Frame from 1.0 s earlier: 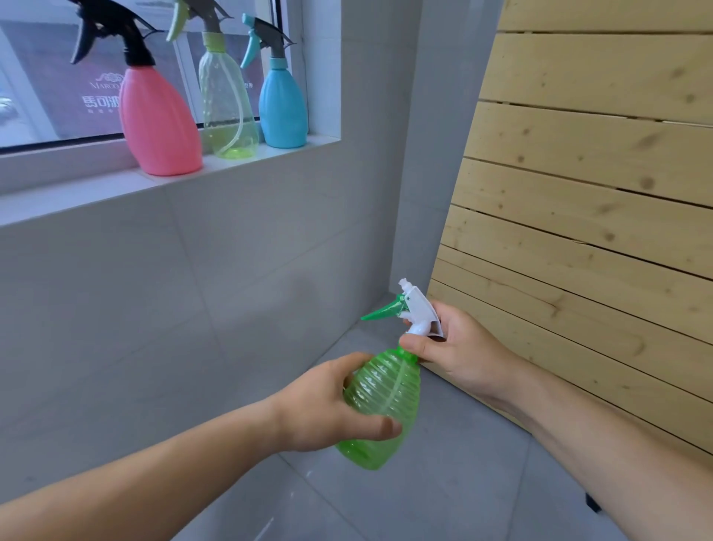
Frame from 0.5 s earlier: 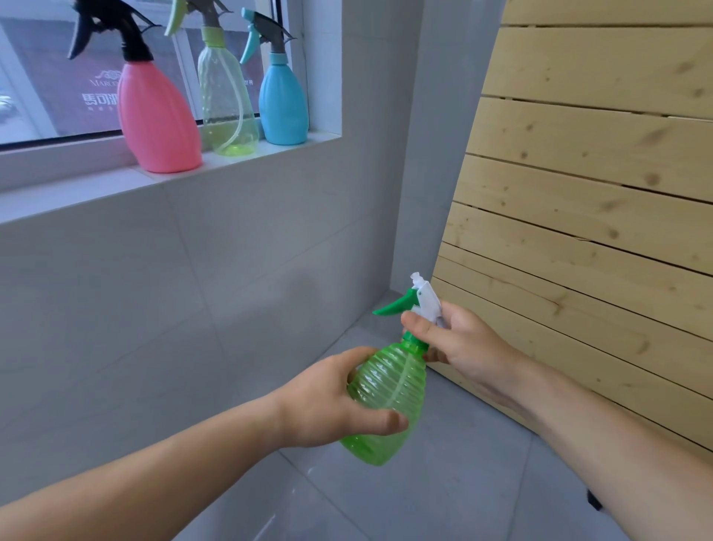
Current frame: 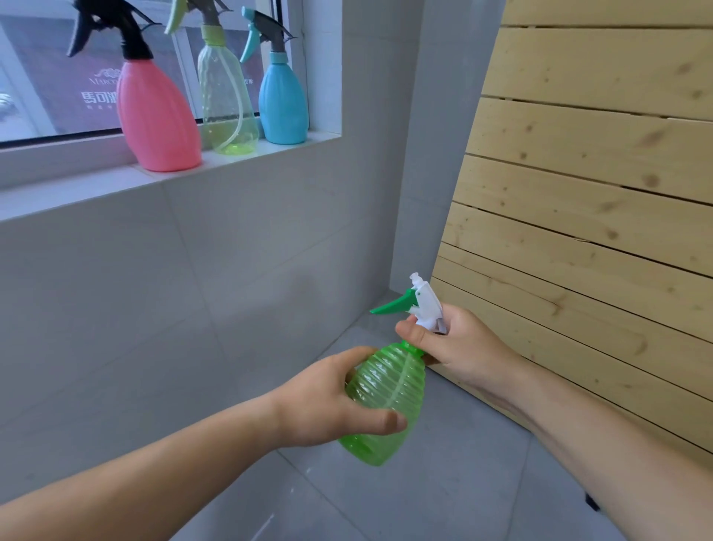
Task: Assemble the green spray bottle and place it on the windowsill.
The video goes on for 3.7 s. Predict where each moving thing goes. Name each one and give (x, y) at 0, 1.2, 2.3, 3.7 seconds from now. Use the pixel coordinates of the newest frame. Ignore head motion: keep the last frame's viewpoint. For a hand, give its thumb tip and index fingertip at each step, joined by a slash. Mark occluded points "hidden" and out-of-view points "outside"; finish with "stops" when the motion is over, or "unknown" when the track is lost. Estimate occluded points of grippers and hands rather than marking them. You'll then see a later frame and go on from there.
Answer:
green ribbed spray bottle with white trigger head: (393, 382) (390, 351) (303, 267) (23, 111)
left hand: (401, 423)/(397, 369) (409, 368)/(411, 365) (279, 271)/(315, 262) (23, 123)/(23, 119)
right hand: (396, 325)/(401, 326) (409, 299)/(389, 295) (325, 275)/(323, 242) (40, 117)/(60, 89)

